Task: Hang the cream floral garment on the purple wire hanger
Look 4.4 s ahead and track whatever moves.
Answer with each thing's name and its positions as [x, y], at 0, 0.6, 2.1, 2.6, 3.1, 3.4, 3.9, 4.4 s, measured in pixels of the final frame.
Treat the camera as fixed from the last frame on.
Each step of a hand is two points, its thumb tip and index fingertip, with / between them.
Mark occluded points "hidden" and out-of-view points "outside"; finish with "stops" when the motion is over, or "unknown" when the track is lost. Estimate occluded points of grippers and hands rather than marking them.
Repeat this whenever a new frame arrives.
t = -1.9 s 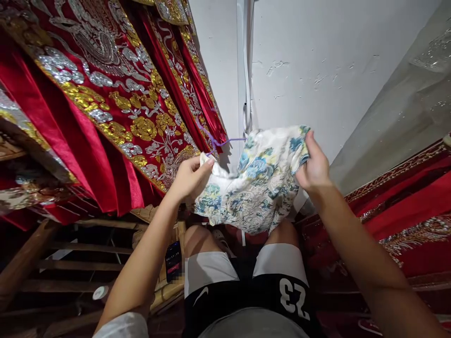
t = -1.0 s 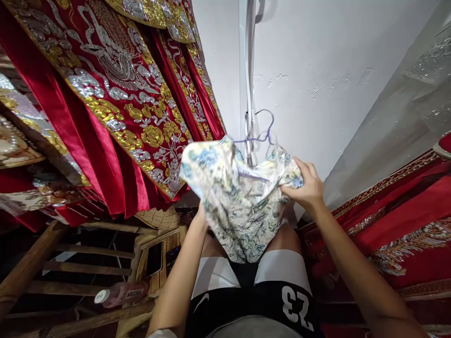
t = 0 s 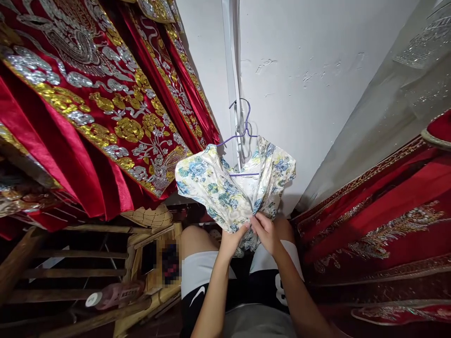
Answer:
cream floral garment: [236, 192] [239, 191] [245, 191] [240, 189] [244, 218] [248, 235] [255, 211] [240, 204]
left hand: [248, 223]/[241, 211] [243, 226]/[236, 218] [249, 156]/[251, 155] [181, 178]/[184, 172] [221, 200]/[223, 204] [252, 214]/[255, 216] [229, 220]/[216, 231] [205, 191]/[202, 196]
right hand: [251, 218]/[256, 229] [248, 221]/[249, 237] [251, 158]/[250, 173] [256, 196]/[256, 206] [250, 218]/[256, 231] [262, 205]/[234, 210] [264, 176]/[263, 167] [264, 170]/[267, 175]

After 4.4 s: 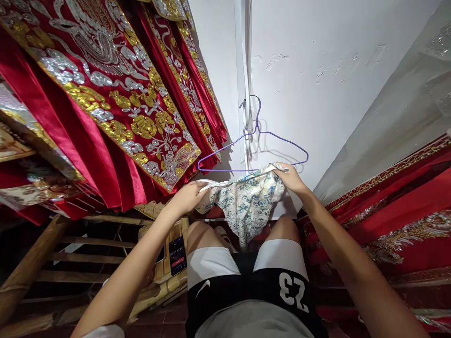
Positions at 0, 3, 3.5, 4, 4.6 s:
cream floral garment: [247, 202] [231, 193] [237, 191] [242, 188] [248, 187]
purple wire hanger: [255, 148] hidden [245, 139] stops
right hand: [272, 169]/[274, 173] [267, 219]/[260, 230] [248, 218]/[253, 230] [251, 217]/[251, 229] [246, 155]/[246, 167]

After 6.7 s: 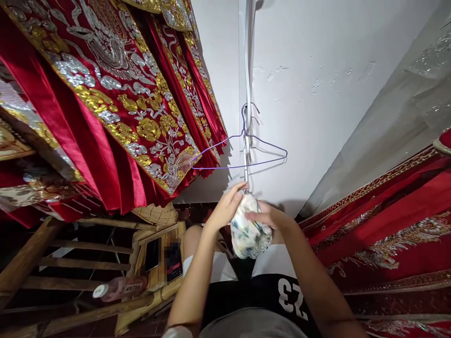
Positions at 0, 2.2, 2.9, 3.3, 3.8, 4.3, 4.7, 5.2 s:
cream floral garment: [250, 228] [251, 188] [242, 194] [264, 172] [212, 233] [236, 193] [237, 190] [231, 194]
purple wire hanger: [242, 150] [242, 150] [242, 150] [243, 130] [194, 192] [255, 146] [248, 143] [248, 148]
right hand: [241, 215]/[233, 210] [291, 153]/[293, 153] [298, 161]/[284, 161] [321, 124]/[310, 120] [258, 207]/[245, 180] [282, 181]/[288, 153] [275, 175]/[282, 152] [249, 219]/[258, 230]

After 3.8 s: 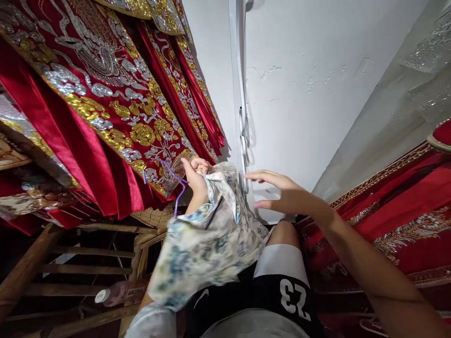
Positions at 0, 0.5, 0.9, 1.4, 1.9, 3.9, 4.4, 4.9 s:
cream floral garment: [211, 235] [235, 194] [235, 191] [230, 195] [235, 194] [253, 186] [257, 218] [251, 235]
purple wire hanger: [190, 195] [249, 147] [241, 145] [242, 150] stops
right hand: [255, 208]/[241, 181] [280, 180]/[285, 152] [273, 175]/[279, 152] [248, 220]/[258, 230] [253, 220]/[255, 234] [260, 205]/[259, 215] [264, 211]/[264, 222] [241, 224]/[239, 222]

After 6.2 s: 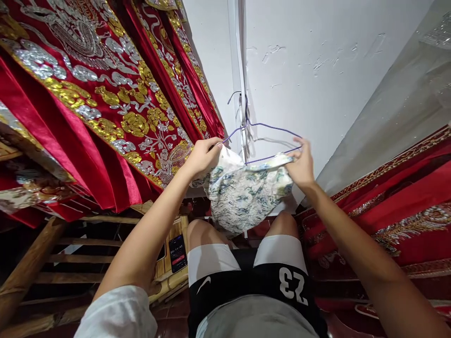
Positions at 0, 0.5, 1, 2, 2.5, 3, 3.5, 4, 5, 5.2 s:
cream floral garment: [247, 191] [262, 173] [248, 185] [199, 224] [223, 198] [234, 187] [244, 184] [246, 187] [235, 173] [239, 182]
purple wire hanger: [252, 140] [253, 124] [249, 131] hidden hidden [245, 137] stops
right hand: [285, 162]/[289, 139] [315, 129]/[307, 138] [312, 142]/[287, 151] [262, 210]/[260, 173] [264, 212]/[255, 209] [252, 208]/[253, 216] [255, 212]/[256, 222] [248, 171]/[246, 179] [252, 180]/[253, 188] [252, 192]/[252, 199]

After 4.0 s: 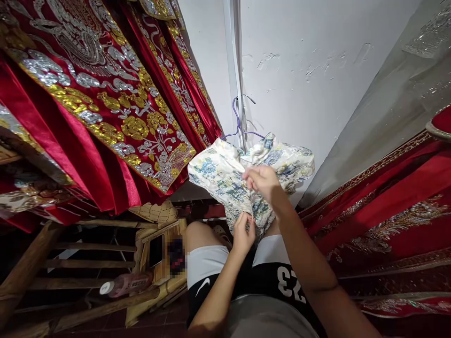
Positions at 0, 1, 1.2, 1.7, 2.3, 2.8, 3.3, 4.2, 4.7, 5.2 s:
cream floral garment: [243, 188] [233, 175] [237, 183] [252, 193] [240, 229] [241, 202] [241, 196] [241, 190] [241, 187] [237, 225]
purple wire hanger: [240, 135] [240, 135] [240, 135] [240, 135] [240, 135] [240, 135] [249, 150] [241, 134] [241, 134] [203, 195]
left hand: [252, 220]/[251, 225] [174, 147]/[178, 155] [178, 172]/[182, 170] [217, 193]/[218, 196] [242, 197]/[247, 200] [218, 213]/[210, 221] [218, 165]/[209, 173] unknown
right hand: [245, 173]/[243, 180] [249, 181]/[250, 189] [249, 193]/[249, 199] [272, 210]/[277, 221] [241, 220]/[236, 214] [251, 158]/[250, 156] [267, 165]/[274, 171] unknown

